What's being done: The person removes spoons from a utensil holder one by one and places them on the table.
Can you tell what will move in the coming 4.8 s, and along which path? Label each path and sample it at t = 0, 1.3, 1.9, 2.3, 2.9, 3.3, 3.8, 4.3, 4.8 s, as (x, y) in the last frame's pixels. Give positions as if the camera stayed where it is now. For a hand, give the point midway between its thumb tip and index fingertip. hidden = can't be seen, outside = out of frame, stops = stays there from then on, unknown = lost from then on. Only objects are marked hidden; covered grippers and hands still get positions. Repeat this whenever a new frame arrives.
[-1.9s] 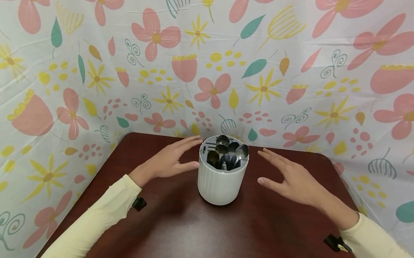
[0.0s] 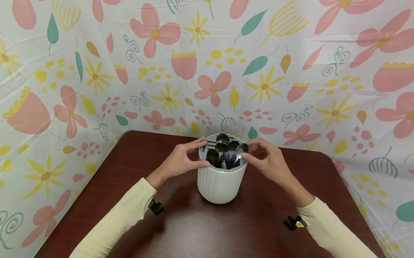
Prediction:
small silver spoon: (239, 153) (235, 152) (239, 151) (242, 146) (250, 133) (262, 129) (272, 141) (271, 158) (265, 171)
right hand: (251, 150) (251, 148) (255, 141) (258, 133) (268, 114) (280, 109) (288, 123) (285, 140) (276, 153)

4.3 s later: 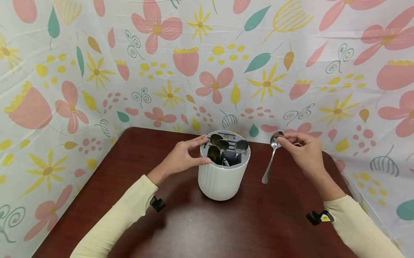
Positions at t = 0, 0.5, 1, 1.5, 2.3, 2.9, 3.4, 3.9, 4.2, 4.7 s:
small silver spoon: (272, 156) (267, 169) (263, 174) (260, 177) (255, 179) (254, 180) stops
right hand: (287, 138) (278, 151) (273, 157) (270, 161) (265, 165) (263, 165) (262, 167) (264, 168) (269, 162) (277, 145)

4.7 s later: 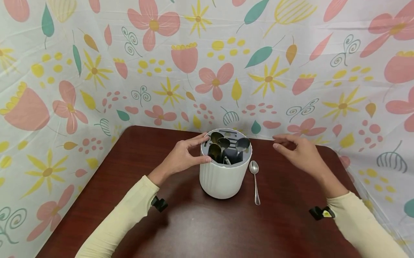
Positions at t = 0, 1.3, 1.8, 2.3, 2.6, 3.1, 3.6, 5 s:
silver teaspoon with oval bowl: (241, 148) (241, 148) (241, 148) (239, 148) (239, 149) (238, 148) (240, 143) (276, 121)
right hand: (280, 142) (260, 142) (254, 143) (252, 146) (251, 146) (251, 144) (256, 136) (298, 101)

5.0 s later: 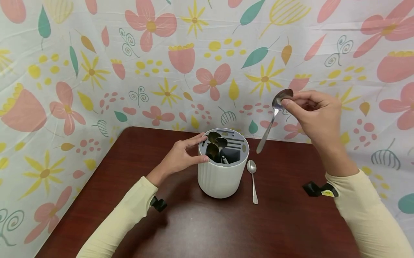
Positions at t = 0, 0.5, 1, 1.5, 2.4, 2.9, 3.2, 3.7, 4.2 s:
silver teaspoon with oval bowl: (272, 120) (284, 136) (278, 154) (273, 170) (268, 176) (265, 178) stops
right hand: (293, 101) (300, 119) (292, 138) (284, 154) (277, 162) (274, 163) (274, 164) stops

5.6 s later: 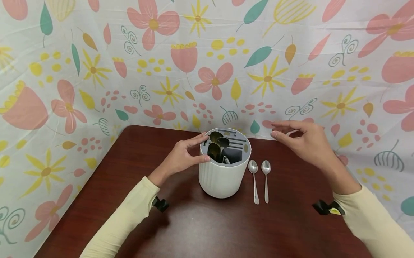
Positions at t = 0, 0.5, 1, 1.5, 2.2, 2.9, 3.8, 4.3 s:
long-handled silver spoon: (223, 145) (223, 145) (223, 145) (223, 145) (223, 145) (221, 146) (223, 143) (229, 135)
right hand: (278, 131) (260, 127) (243, 135) (234, 140) (231, 143) (231, 142) (236, 133) (245, 118)

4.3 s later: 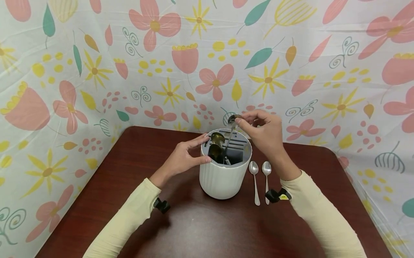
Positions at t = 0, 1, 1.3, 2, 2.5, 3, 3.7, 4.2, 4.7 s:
long-handled silver spoon: (230, 136) (268, 115) (279, 123) (289, 151) (287, 167) (284, 175) (282, 182) (280, 185) (280, 185)
right hand: (246, 119) (290, 87) (299, 97) (302, 129) (296, 145) (292, 154) (290, 162) (287, 166) (287, 167)

